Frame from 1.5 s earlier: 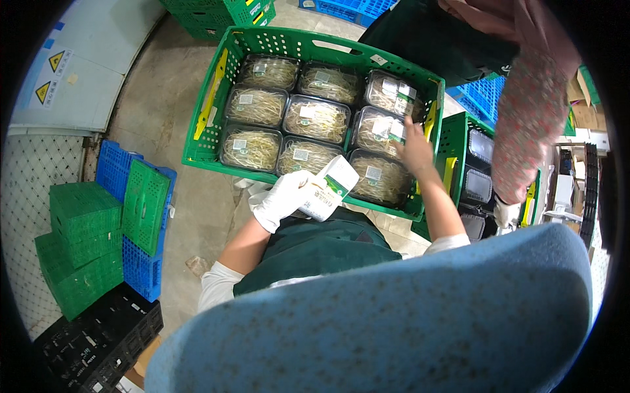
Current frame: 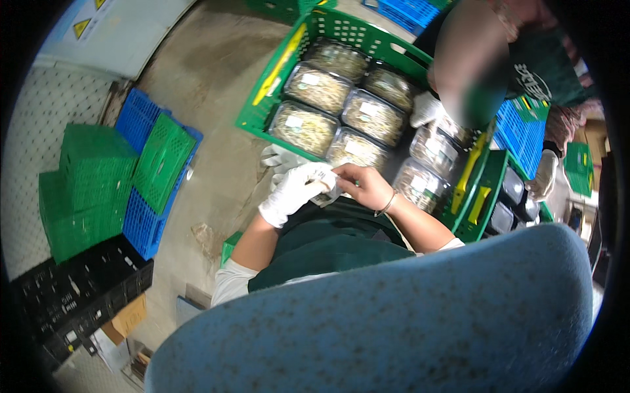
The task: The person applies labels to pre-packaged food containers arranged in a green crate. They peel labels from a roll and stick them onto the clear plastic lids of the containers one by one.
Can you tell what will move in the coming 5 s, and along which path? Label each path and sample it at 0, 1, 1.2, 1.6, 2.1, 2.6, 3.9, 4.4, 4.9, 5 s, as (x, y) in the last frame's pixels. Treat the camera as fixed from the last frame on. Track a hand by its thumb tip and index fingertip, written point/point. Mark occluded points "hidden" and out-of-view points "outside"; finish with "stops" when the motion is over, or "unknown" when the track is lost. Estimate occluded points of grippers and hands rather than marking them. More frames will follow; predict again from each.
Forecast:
strip of green and white labels: (326, 183) (256, 164) (282, 157) (293, 144) (279, 148) (297, 141) (328, 147) (348, 159) (329, 162) (336, 163)
green and white product label: hidden hidden hidden (304, 119) (325, 85) hidden (327, 89) stops
green and white product label: hidden hidden hidden hidden hidden (322, 89) (345, 63) stops
left hand: (324, 181)/(329, 173) (252, 173)/(257, 169) (274, 167)/(277, 159) (286, 151)/(284, 153) (273, 149)/(276, 144) (292, 137)/(289, 142) (326, 150)/(327, 149) (347, 156)/(337, 159) (325, 164)/(326, 162) (327, 167)/(327, 163)
right hand: (340, 183)/(335, 175) (318, 144)/(324, 117) (300, 151)/(301, 136) (313, 109)/(319, 107) (324, 95)/(326, 91) (332, 77)/(336, 75) (404, 95)/(415, 84) (366, 146)/(368, 143) (379, 129)/(388, 120) (363, 148)/(366, 138)

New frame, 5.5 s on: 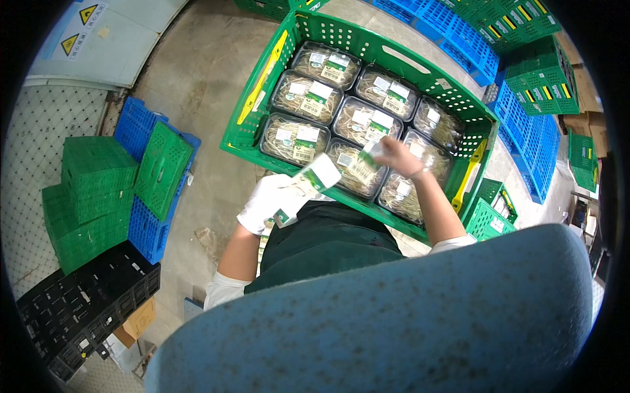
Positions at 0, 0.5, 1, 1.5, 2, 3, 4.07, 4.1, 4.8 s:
strip of green and white labels: (309, 185) (331, 191) (367, 201) (345, 190) (375, 194) (350, 197) (343, 175) (343, 172) (365, 189)
green and white product label: hidden hidden (430, 176) (419, 202) stops
left hand: (302, 190)/(304, 192) (323, 194)/(323, 191) (358, 204)/(360, 197) (339, 191)/(342, 187) (364, 199)/(357, 195) (345, 184)/(351, 180) (342, 198)/(322, 146) (339, 189)/(312, 137) (355, 197)/(358, 194)
right hand: (374, 160)/(377, 151) (358, 184)/(360, 168) (434, 177)/(439, 173) (407, 187)/(414, 180) (418, 166)/(421, 161) (393, 183)/(401, 157) (355, 204)/(361, 193) (360, 202)/(367, 193) (459, 126)/(462, 119)

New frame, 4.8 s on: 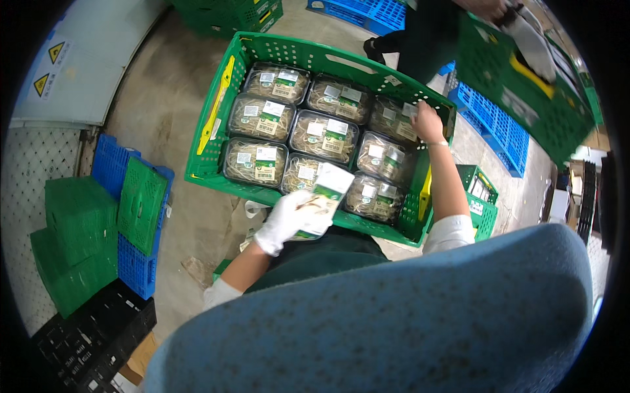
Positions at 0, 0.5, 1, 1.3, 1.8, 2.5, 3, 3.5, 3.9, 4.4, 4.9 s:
strip of green and white labels: (324, 198) (267, 232) (312, 288) (335, 318) (405, 308) (465, 297) (466, 297) (446, 294) (462, 290) (458, 276) (475, 274)
left hand: (316, 208)/(318, 204) (265, 240)/(267, 234) (308, 290)/(309, 286) (333, 319)/(332, 317) (400, 308)/(402, 305) (465, 295)/(467, 292) (466, 292)/(470, 289) (445, 296)/(446, 294) (455, 291)/(457, 284) (456, 280)/(455, 278) (470, 272)/(472, 269)
right hand: (415, 119)/(418, 111) (409, 136)/(409, 115) (385, 246)/(382, 219) (369, 314)/(362, 300) (452, 309)/(456, 296) (505, 279)/(513, 268) (523, 293)/(535, 279) (475, 246)/(478, 239) (478, 284)/(475, 276) (481, 213)/(485, 206) (485, 271)/(485, 265)

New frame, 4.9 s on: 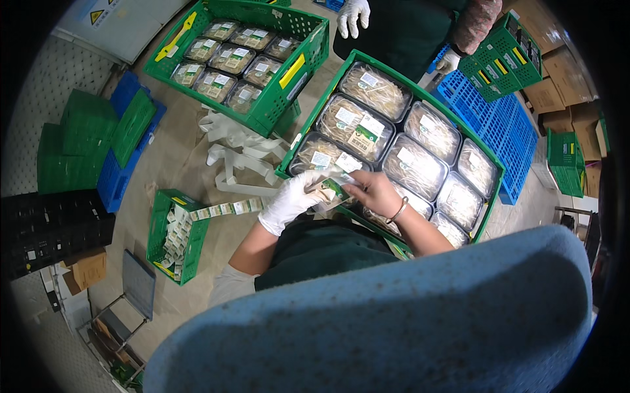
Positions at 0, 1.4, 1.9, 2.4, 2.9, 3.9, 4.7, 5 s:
strip of green and white labels: (330, 190) (371, 197) (391, 217) (368, 218) (384, 230) (406, 247) (416, 254) (414, 239)
left hand: (324, 186)/(328, 183) (366, 207)/(366, 205) (385, 214)/(384, 211) (365, 222)/(364, 220) (380, 230)/(374, 232) (404, 245)/(401, 242) (421, 246)/(418, 245) (413, 232)/(411, 226)
right hand: (346, 188)/(350, 181) (438, 137)/(448, 124) (403, 217)/(408, 209) (425, 165)/(441, 149) (419, 203)/(423, 196) (471, 231)/(477, 226) (458, 229)/(462, 227) (431, 242)/(432, 229)

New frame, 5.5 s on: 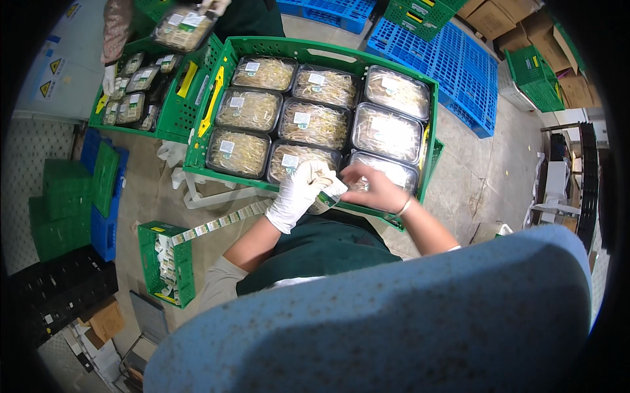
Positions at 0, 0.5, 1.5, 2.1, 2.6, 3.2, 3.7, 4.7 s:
strip of green and white labels: (328, 192) (324, 188) (300, 182) (215, 205) (207, 199) (225, 172) (222, 173) (242, 154)
left hand: (328, 180)/(327, 165) (327, 186)/(331, 181) (289, 191)/(293, 182) (207, 212)/(209, 210) (196, 213)/(197, 204) (219, 176)/(220, 172) (218, 178)/(218, 171) (237, 159)/(237, 153)
right hand: (347, 189)/(351, 175) (408, 132)/(411, 121) (413, 95)/(422, 79) (249, 141)/(254, 135) (217, 175)/(221, 153) (259, 109)/(263, 102) (233, 151)/(234, 143) (262, 120)/(270, 111)

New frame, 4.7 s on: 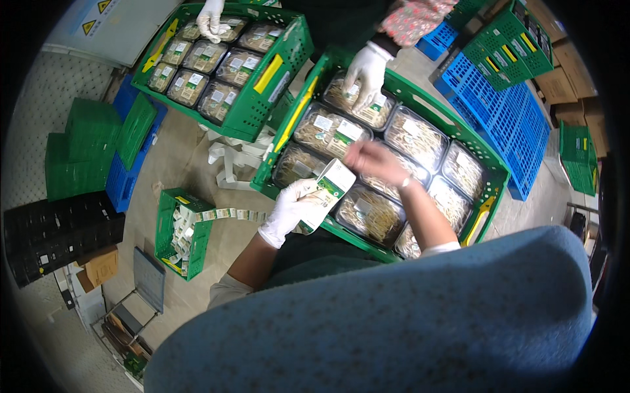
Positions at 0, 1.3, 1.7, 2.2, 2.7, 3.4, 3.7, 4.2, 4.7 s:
strip of green and white labels: (325, 194) (373, 229) (341, 237) (353, 240) (347, 240) (378, 253) (392, 257) (390, 246) (391, 247)
left hand: (318, 196)/(319, 190) (362, 233)/(358, 231) (337, 244)/(338, 237) (341, 246)/(339, 244) (334, 247)/(337, 236) (373, 252)/(372, 249) (385, 257)/(389, 249) (389, 247)/(388, 245) (384, 246)/(387, 237)
right hand: (355, 163)/(362, 151) (404, 200)/(408, 200) (397, 187)/(416, 166) (395, 208)/(401, 206) (381, 222)/(390, 200) (437, 245)/(439, 240) (416, 266)/(422, 246) (466, 212)/(469, 207) (412, 248)/(416, 237)

